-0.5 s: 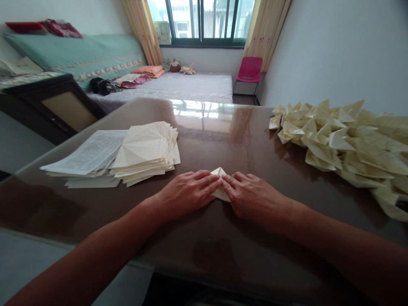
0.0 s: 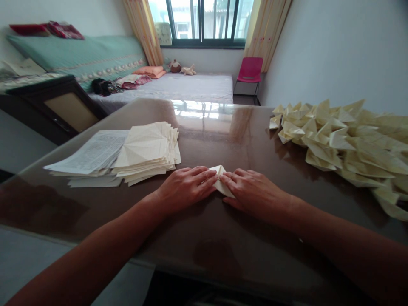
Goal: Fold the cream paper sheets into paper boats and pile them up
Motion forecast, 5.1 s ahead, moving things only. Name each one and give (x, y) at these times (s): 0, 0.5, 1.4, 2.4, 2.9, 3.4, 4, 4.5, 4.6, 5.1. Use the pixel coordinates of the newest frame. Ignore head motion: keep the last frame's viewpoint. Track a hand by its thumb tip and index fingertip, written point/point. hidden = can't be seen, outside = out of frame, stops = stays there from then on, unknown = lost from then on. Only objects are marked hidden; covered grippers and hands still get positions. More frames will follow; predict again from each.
right hand: (225, 200)/(221, 181) (227, 191)/(225, 185) (227, 196)/(222, 182) (229, 199)/(222, 184) (223, 199)/(223, 181) (230, 190)/(225, 185) stops

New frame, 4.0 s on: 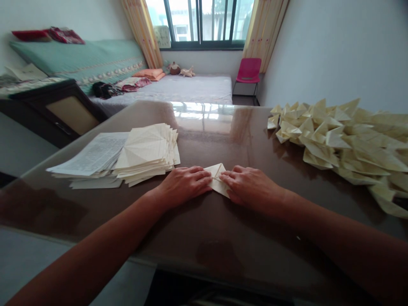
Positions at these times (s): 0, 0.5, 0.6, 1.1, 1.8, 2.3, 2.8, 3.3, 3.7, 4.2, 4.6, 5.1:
folded cream paper sheet: (217, 180) (217, 178) (216, 178) (215, 179) (215, 179) (213, 176) (222, 170) (229, 163) (229, 164) (233, 163) (231, 157) (229, 163)
left hand: (211, 187)/(213, 180) (211, 184)/(214, 180) (210, 184)/(213, 180) (208, 186)/(211, 181) (206, 186)/(207, 186) (207, 186)/(210, 181) (209, 179)/(213, 177) (220, 162)/(220, 165) (219, 157)/(221, 156) (223, 170)/(231, 164) (223, 171)/(230, 166) (209, 167)/(216, 162)
right hand: (228, 191)/(221, 182) (222, 191)/(221, 181) (223, 192)/(222, 182) (225, 191)/(221, 181) (222, 193)/(224, 185) (224, 180)/(220, 177) (238, 174)/(236, 174) (243, 161)/(240, 166) (243, 157)/(241, 160) (244, 156)/(241, 159) (228, 183)/(228, 161) (238, 174)/(243, 165)

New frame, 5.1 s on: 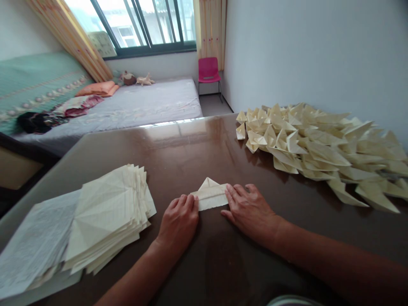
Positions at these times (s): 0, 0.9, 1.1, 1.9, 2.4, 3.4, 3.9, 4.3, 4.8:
left hand: (192, 208)/(197, 199) (195, 204)/(197, 206) (194, 204)/(198, 203) (201, 196)/(199, 198) (205, 201)/(203, 199) (200, 205)/(205, 203) (196, 191)/(199, 184) (197, 189)/(201, 186) (202, 200)/(210, 191)
right hand: (223, 208)/(225, 193) (216, 195)/(216, 189) (218, 191)/(217, 182) (221, 193)/(224, 194) (218, 198)/(218, 185) (224, 202)/(218, 197) (224, 190)/(225, 192) stops

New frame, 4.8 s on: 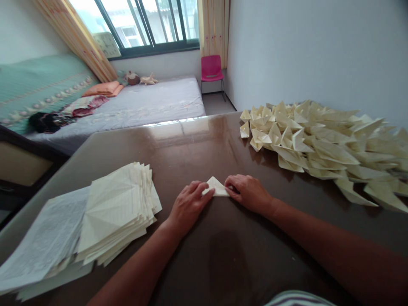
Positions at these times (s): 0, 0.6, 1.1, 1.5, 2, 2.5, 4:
left hand: (206, 197)/(214, 188) (211, 206)/(219, 195) (211, 208)/(219, 200) (209, 208)/(220, 199) (214, 201)/(222, 187) (213, 201)/(221, 192) (212, 201)/(225, 193)
right hand: (227, 188)/(228, 188) (231, 202)/(223, 194) (237, 191)/(234, 189) (230, 194)/(231, 185) (229, 195)/(228, 192) (231, 197)/(230, 196) (226, 194)/(231, 190)

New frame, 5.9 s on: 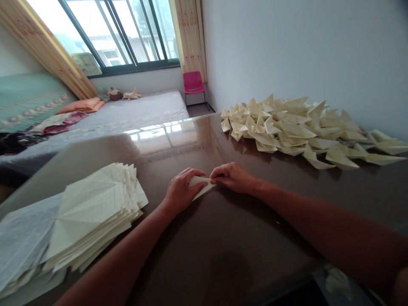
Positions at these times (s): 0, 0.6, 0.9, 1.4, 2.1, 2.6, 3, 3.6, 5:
folded cream paper sheet: (201, 186) (207, 168) (204, 168) (209, 175) (210, 176) (209, 177) (206, 176) (203, 172) (203, 173)
left hand: (206, 182)/(204, 176) (194, 173)/(186, 159) (193, 170)/(192, 171) (191, 179)/(196, 172) (195, 181)/(198, 181) (194, 180)/(198, 180) (194, 180)/(196, 178) (191, 172)/(187, 170) (193, 169)/(192, 179)
right hand: (213, 182)/(211, 183) (220, 168)/(221, 172) (217, 169)/(219, 174) (220, 176)/(222, 177) (222, 178)/(223, 177) (222, 178)/(221, 177) (220, 175)/(218, 176) (217, 173)/(216, 173) (214, 176)/(219, 180)

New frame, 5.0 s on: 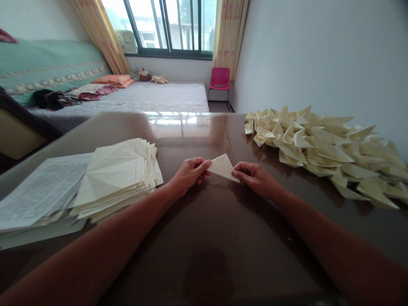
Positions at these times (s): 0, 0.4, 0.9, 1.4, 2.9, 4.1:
folded cream paper sheet: (222, 167) (221, 165) (221, 181) (226, 181) (224, 184) (229, 188)
left hand: (214, 162)/(209, 171) (215, 160)/(206, 172) (218, 167)/(206, 180) (226, 183)/(220, 179) (213, 182)/(217, 178) (225, 190)/(229, 179)
right hand: (233, 174)/(235, 179) (231, 171)/(237, 177) (227, 184)/(225, 163) (223, 188)/(218, 173) (231, 180)/(227, 174) (240, 189)/(231, 187)

